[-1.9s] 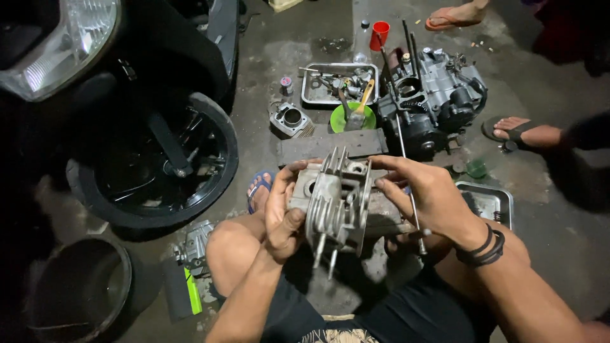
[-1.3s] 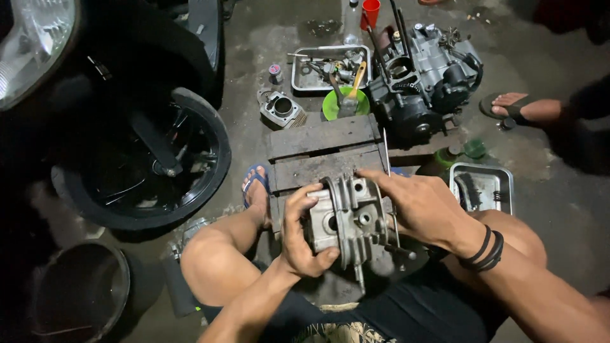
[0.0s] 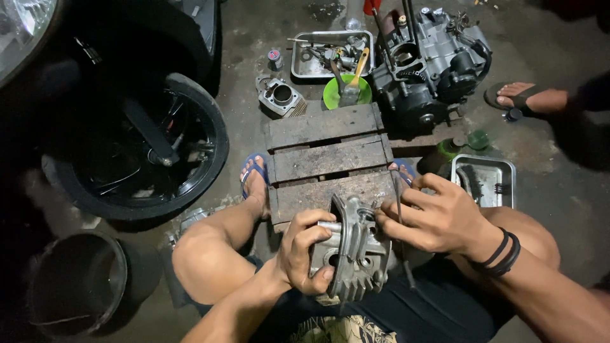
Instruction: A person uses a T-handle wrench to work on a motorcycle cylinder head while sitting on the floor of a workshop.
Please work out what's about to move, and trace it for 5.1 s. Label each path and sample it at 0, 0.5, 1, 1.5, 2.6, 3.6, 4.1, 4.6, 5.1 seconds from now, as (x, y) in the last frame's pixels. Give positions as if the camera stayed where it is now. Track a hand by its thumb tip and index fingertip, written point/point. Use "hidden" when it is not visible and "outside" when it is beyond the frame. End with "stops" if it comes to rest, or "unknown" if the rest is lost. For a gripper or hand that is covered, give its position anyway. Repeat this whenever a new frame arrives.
gray finned cylinder head: (349, 248) (345, 244) (342, 242) (343, 238) (349, 242) (334, 239) (330, 236) (337, 239) (345, 245)
metal T-handle wrench: (399, 227) (399, 217) (398, 213) (393, 215) (393, 215) (400, 232) (395, 227) (388, 214) (397, 214)
left hand: (332, 268)/(327, 231) (323, 251)/(322, 219) (317, 236)/(321, 207) (324, 224)/(328, 206) (326, 246)/(326, 213) (297, 218)/(322, 187) (295, 209)/(318, 185) (305, 188)/(317, 193) (315, 184)/(334, 191)
right hand: (385, 211)/(382, 212) (384, 206)/(373, 201) (372, 236)/(375, 203) (368, 230)/(392, 212) (385, 204)/(374, 196) (361, 238)/(368, 222) (358, 237)/(370, 213) (354, 228)/(377, 200) (358, 206)/(384, 207)

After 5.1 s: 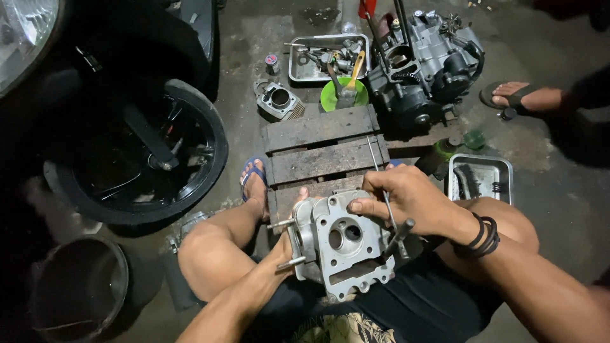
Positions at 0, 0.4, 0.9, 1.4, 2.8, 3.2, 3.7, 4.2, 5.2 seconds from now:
gray finned cylinder head: (341, 244) (339, 246) (336, 258) (339, 251) (338, 204) (328, 208) (315, 213) (312, 218) (306, 201)
metal T-handle wrench: (391, 212) (388, 215) (390, 231) (388, 218) (400, 186) (399, 194) (395, 213) (379, 214) (354, 206)
left hand: (311, 184)/(330, 191) (303, 188)/(326, 198) (300, 193)/(326, 203) (293, 195)/(325, 206) (263, 209)/(320, 187) (277, 234)/(306, 200) (256, 218)/(287, 194) (276, 200)/(270, 199) (289, 191)/(267, 173)
right hand: (352, 205)/(379, 205) (353, 219)/(378, 208) (350, 237)/(378, 221) (348, 212)/(375, 209) (359, 159)/(368, 185) (366, 164)/(376, 187) (359, 191)/(375, 210) (352, 202)/(369, 212) (336, 198)/(346, 197)

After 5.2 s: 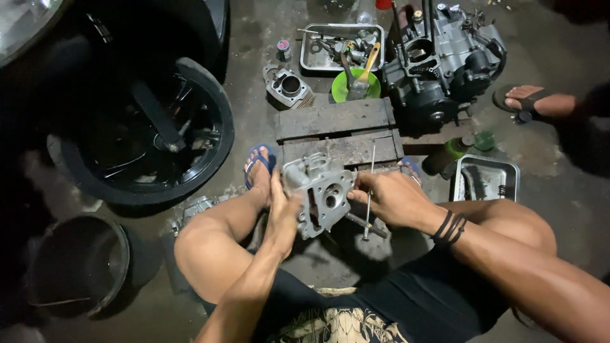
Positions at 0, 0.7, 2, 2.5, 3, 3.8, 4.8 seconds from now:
gray finned cylinder head: (320, 194) (323, 182) (325, 180) stops
metal T-handle wrench: (368, 203) (414, 202) (403, 215) (386, 231) (374, 239) (391, 203) (383, 200)
left hand: (306, 183)/(280, 163) (321, 181)/(294, 152) (328, 170)/(300, 150) (331, 169)/(302, 150) (332, 168)/(302, 151) (337, 174)/(307, 149) (335, 180)/(308, 150)
right hand: (350, 193)/(360, 194) (386, 175)/(378, 157) (359, 198)/(356, 203) (353, 210)/(351, 209) (344, 213)/(354, 211) (353, 190)/(361, 198) (348, 190)/(350, 201)

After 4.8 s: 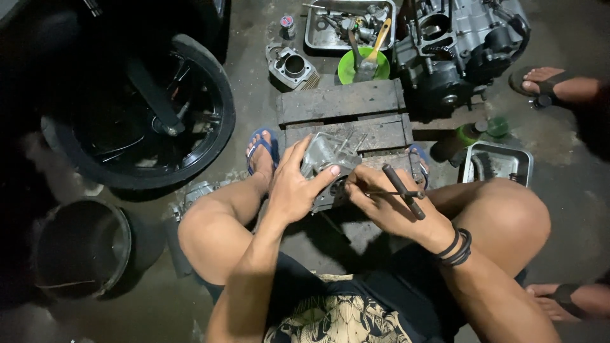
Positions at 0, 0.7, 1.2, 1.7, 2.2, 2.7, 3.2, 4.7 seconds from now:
metal T-handle wrench: (389, 193) (373, 214) (379, 217) (375, 229) (374, 229) (371, 233) (374, 238) (366, 224)
left hand: (339, 171)/(312, 139) (333, 162)/(302, 139) (332, 158)/(301, 138) (333, 154)/(302, 137) stops
right hand: (352, 182)/(355, 193) (342, 193)/(351, 196) (346, 195)/(358, 198) (347, 204)/(352, 197) (351, 209)/(351, 201) (347, 211)/(349, 202) (351, 209)/(353, 206) (342, 200)/(349, 196)

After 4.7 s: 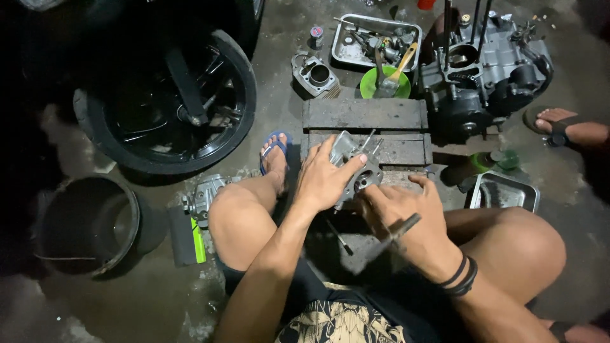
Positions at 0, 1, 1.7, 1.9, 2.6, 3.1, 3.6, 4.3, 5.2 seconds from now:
metal T-handle wrench: (386, 231) (417, 220) (401, 218) (405, 210) (405, 209) (393, 225) (397, 217) (398, 213) (395, 186)
right hand: (365, 204)/(371, 201) (376, 200)/(376, 198) (371, 198)/(378, 202) (377, 190)/(377, 200) (370, 195)/(380, 199) (365, 202)/(376, 200) (368, 199)/(376, 199) (366, 196)/(374, 199) (361, 185)/(371, 194)

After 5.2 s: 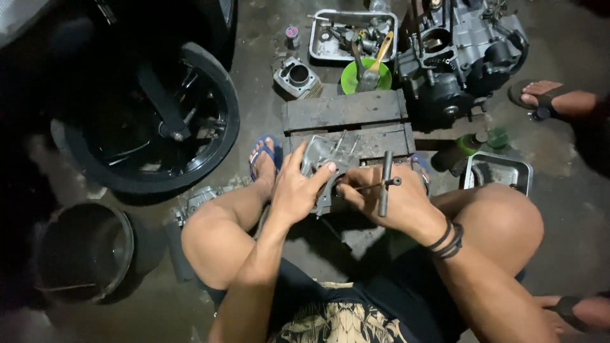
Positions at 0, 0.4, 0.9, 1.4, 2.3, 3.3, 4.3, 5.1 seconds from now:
metal T-handle wrench: (376, 185) (384, 196) (381, 197) (375, 204) (367, 199) (360, 196) (380, 190) (389, 190)
left hand: (336, 166)/(306, 145) (334, 166)/(304, 144) (332, 164)/(302, 144) (332, 165)/(303, 145) (330, 166)/(299, 146) (304, 159)/(283, 145) (321, 171)/(295, 148) (330, 172)/(300, 149)
right hand: (341, 187)/(354, 195) (349, 191)/(361, 192) (352, 191)/(359, 193) (346, 195)/(356, 198) (345, 193)/(352, 196) (337, 187)/(343, 187) (353, 188)/(363, 197) (352, 187)/(371, 199)

